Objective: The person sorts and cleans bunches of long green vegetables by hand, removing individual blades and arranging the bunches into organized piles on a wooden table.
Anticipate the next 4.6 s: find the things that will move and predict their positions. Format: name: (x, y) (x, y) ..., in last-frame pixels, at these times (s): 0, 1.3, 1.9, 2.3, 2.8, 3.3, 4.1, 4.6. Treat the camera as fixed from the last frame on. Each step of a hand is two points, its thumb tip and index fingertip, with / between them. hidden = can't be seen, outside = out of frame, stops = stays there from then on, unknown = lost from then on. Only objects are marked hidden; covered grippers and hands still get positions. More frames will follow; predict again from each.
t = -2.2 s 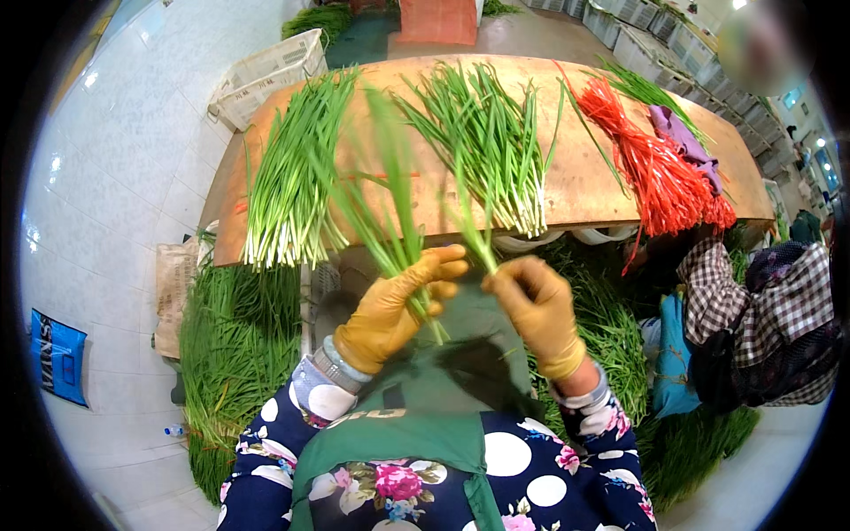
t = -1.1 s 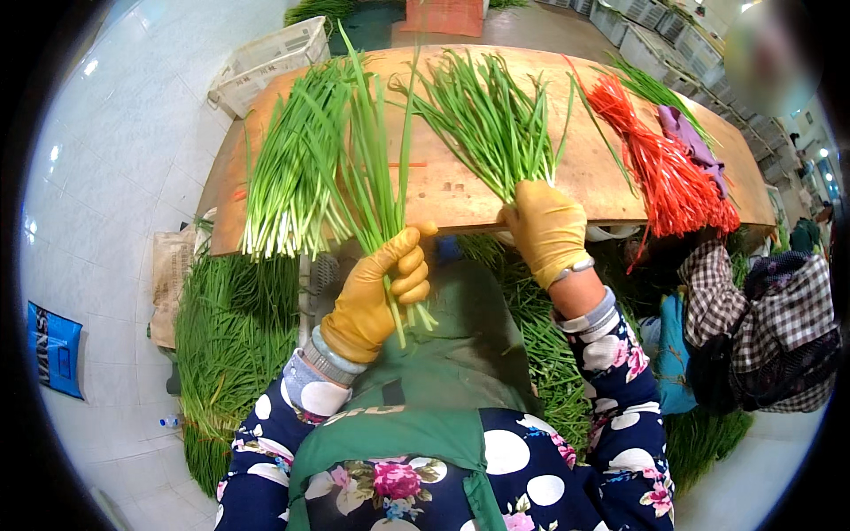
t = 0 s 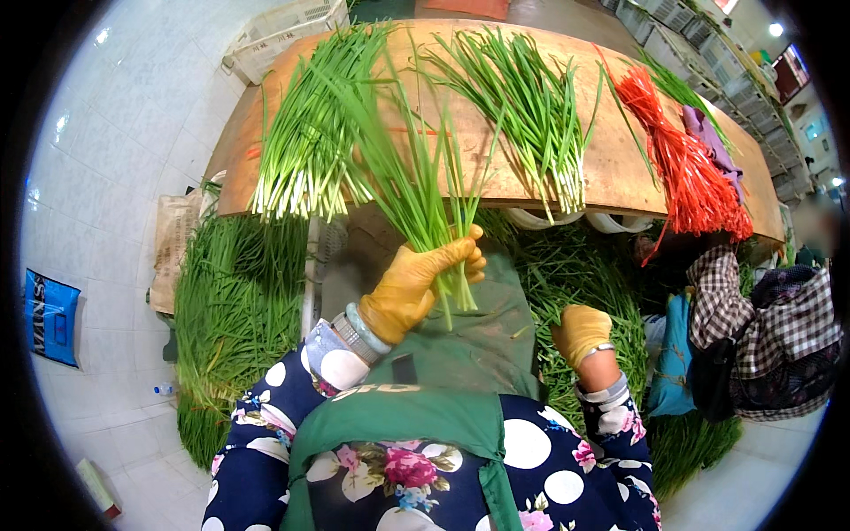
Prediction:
bunch of green chives: (417, 196) (427, 191) (463, 194) (469, 197) (435, 167) (450, 183) (430, 175) (417, 182)
left hand: (465, 241)/(477, 231) (447, 245)/(476, 239) (490, 243)/(499, 248) (499, 247)/(507, 248) (445, 203)/(462, 209) (480, 227)/(493, 225) (458, 210)/(469, 216) (456, 223)/(475, 223)
right hand: (546, 317)/(559, 316) (547, 237)/(565, 231) (501, 280)/(505, 280) (559, 318)/(549, 326) (560, 212)/(577, 214) (521, 267)/(530, 266) (570, 225)/(582, 222) (536, 215)/(535, 226)

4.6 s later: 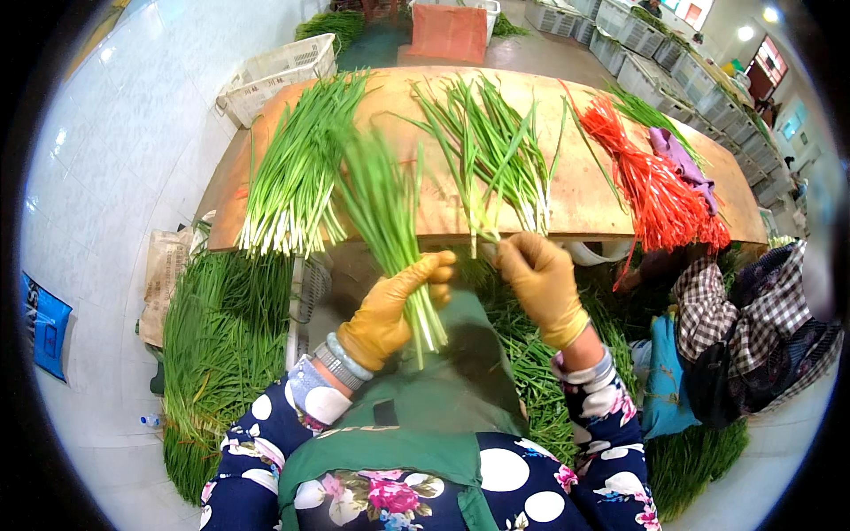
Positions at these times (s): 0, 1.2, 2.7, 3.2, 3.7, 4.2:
bunch of green chives: (388, 220) (385, 208) (382, 206) (398, 216) (394, 230) (410, 219)
loose pile of green chives: (502, 149) (502, 149) (508, 148) (505, 147) (504, 180) (516, 185)
left hand: (425, 258)/(444, 258) (409, 236)/(438, 229) (406, 228)/(429, 225) (428, 254)/(447, 253) (430, 271)/(441, 267) (447, 264)/(457, 261)
right hand: (501, 246)/(502, 257) (473, 251)/(474, 269) (533, 224)/(546, 224) (550, 216)/(560, 218) (505, 273)/(494, 287) (473, 309)/(476, 292)

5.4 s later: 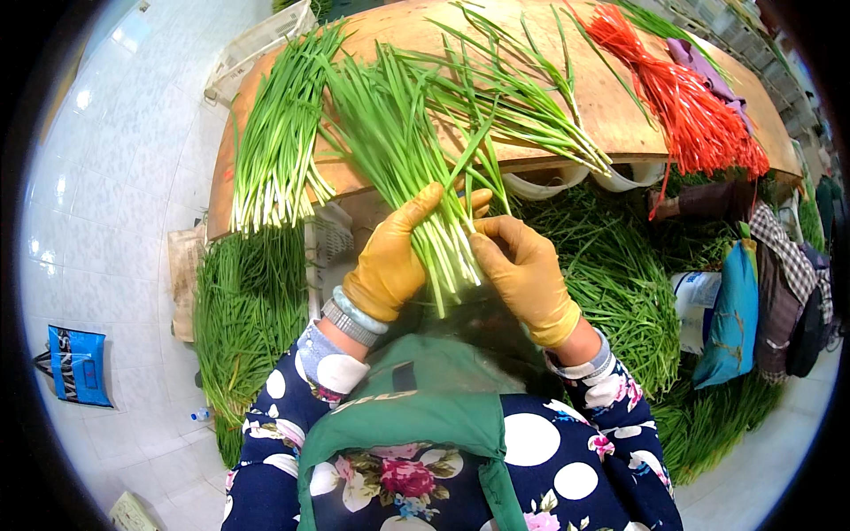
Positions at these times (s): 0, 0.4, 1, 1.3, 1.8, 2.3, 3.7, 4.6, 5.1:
bunch of green chives: (402, 166) (408, 160) (400, 162) (401, 164) (407, 163) (400, 157) (413, 153) (418, 146) (388, 158)
left hand: (432, 187)/(467, 184) (431, 187)/(465, 182) (430, 208)/(460, 206) (433, 200)/(470, 195) (430, 205)/(446, 201) (454, 196)/(466, 190) (437, 207)/(450, 196) (448, 191)/(480, 186) (425, 186)/(449, 173)
right hand: (478, 239)/(474, 234) (478, 248)/(478, 248) (491, 229)/(486, 235) (499, 237)/(508, 209) (481, 223)/(484, 222) (504, 337)/(501, 325) (473, 225)/(478, 213) (582, 282)/(583, 267) (484, 251)/(496, 259)

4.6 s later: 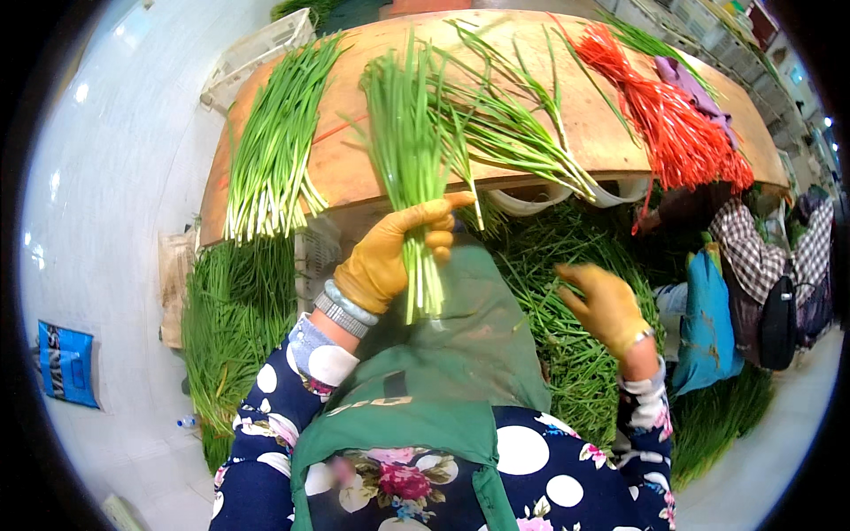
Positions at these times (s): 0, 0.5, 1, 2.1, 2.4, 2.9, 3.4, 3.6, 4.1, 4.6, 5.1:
bunch of green chives: (409, 162) (380, 173) (372, 158) (376, 166) (384, 166) (391, 169) (407, 161) (387, 160) (375, 159) (388, 167) (393, 152)
loose pile of green chives: (515, 130) (515, 130) (515, 130) (515, 130) (500, 134) (498, 139) hidden hidden hidden hidden hidden
left hand: (437, 206)/(467, 202) (414, 201)/(438, 188) (394, 172)/(427, 160) (410, 199)/(425, 183) (418, 201)/(434, 189) (427, 202)/(443, 192) (445, 209)/(452, 195) (432, 202)/(444, 187) (426, 209)/(439, 197) (416, 203)/(435, 192) (429, 188)/(452, 179)
right hand: (566, 295)/(567, 280) (470, 264)/(482, 272) (578, 176)/(591, 185) (574, 165)/(582, 167) (565, 186)/(567, 191) (553, 191)/(557, 182) (494, 274)/(503, 274) (536, 299)/(539, 305) (492, 266)/(487, 276) (555, 220)/(559, 212) (483, 287)/(488, 291)

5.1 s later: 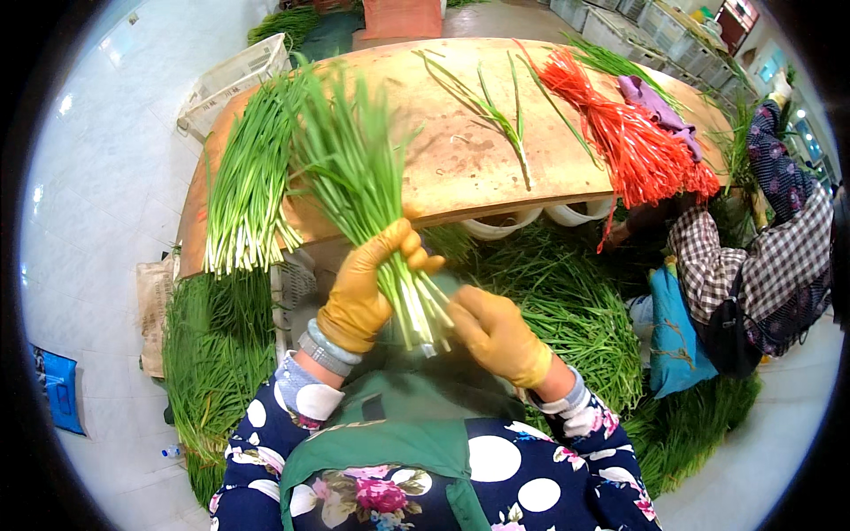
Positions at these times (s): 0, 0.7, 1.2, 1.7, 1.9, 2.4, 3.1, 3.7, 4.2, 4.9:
bunch of green chives: (365, 189) (352, 200) (345, 209) (354, 206) (359, 204) (349, 205) (348, 197) (356, 203) (359, 202) (355, 213)
forked green chive stalk: (514, 135) (514, 135) (514, 135) (514, 135) (514, 135) (514, 135) (514, 135) (514, 135) (514, 135) (490, 195)
left hand: (400, 223)/(422, 213) (377, 217)/(398, 201) (376, 229)/(400, 212) (382, 234)/(399, 220) (386, 232)/(405, 220) (378, 227)/(397, 211) (371, 221)/(398, 207) (389, 223)/(400, 204) (379, 225)/(404, 220) (399, 249)/(411, 235)
right hand: (454, 314)/(459, 318) (512, 303)/(504, 296) (459, 289)/(453, 309) (434, 289)/(436, 276) (432, 302)/(435, 287) (486, 339)/(484, 323) (438, 325)/(452, 330) (433, 333)/(446, 333) (567, 333)/(568, 311) (505, 215)/(495, 235)

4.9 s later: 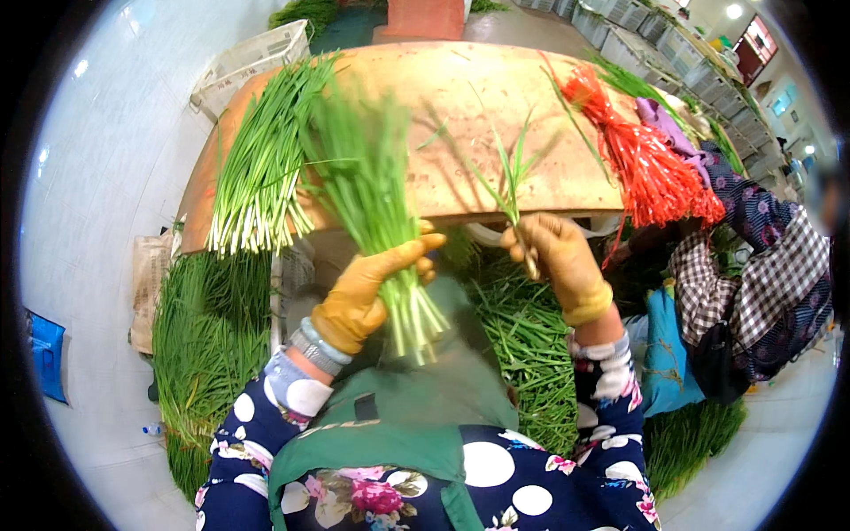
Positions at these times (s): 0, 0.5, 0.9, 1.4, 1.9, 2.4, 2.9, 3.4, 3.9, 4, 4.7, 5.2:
bunch of green chives: (375, 202) (421, 204) (418, 207) (406, 208) (418, 214) (418, 267) (442, 271) (535, 136) (447, 56) (433, 49) (310, 115) (292, 140)
forked green chive stalk: (511, 199) (458, 249) (470, 274) (464, 271) hidden hidden hidden hidden hidden hidden hidden hidden
left hand: (415, 243)/(427, 230) (465, 261)/(466, 247) (463, 259)/(463, 242) (457, 253)/(459, 236) (455, 257)/(461, 240) (429, 324)/(458, 291) (453, 360)/(470, 329) (507, 288)/(527, 235) (451, 156)/(454, 138) (445, 146)/(455, 126) (306, 99)/(321, 130) (296, 172)/(257, 138)
right hand: (523, 220)/(511, 239) (481, 291)/(477, 299) (511, 307)/(501, 305) (506, 366)/(509, 363) (477, 308)/(468, 297) (438, 373)/(424, 373) (439, 352)/(438, 302) (511, 67)/(474, 46) (394, 84)/(398, 56) (387, 66)/(391, 50) (303, 59)/(303, 71) (272, 117)/(285, 125)

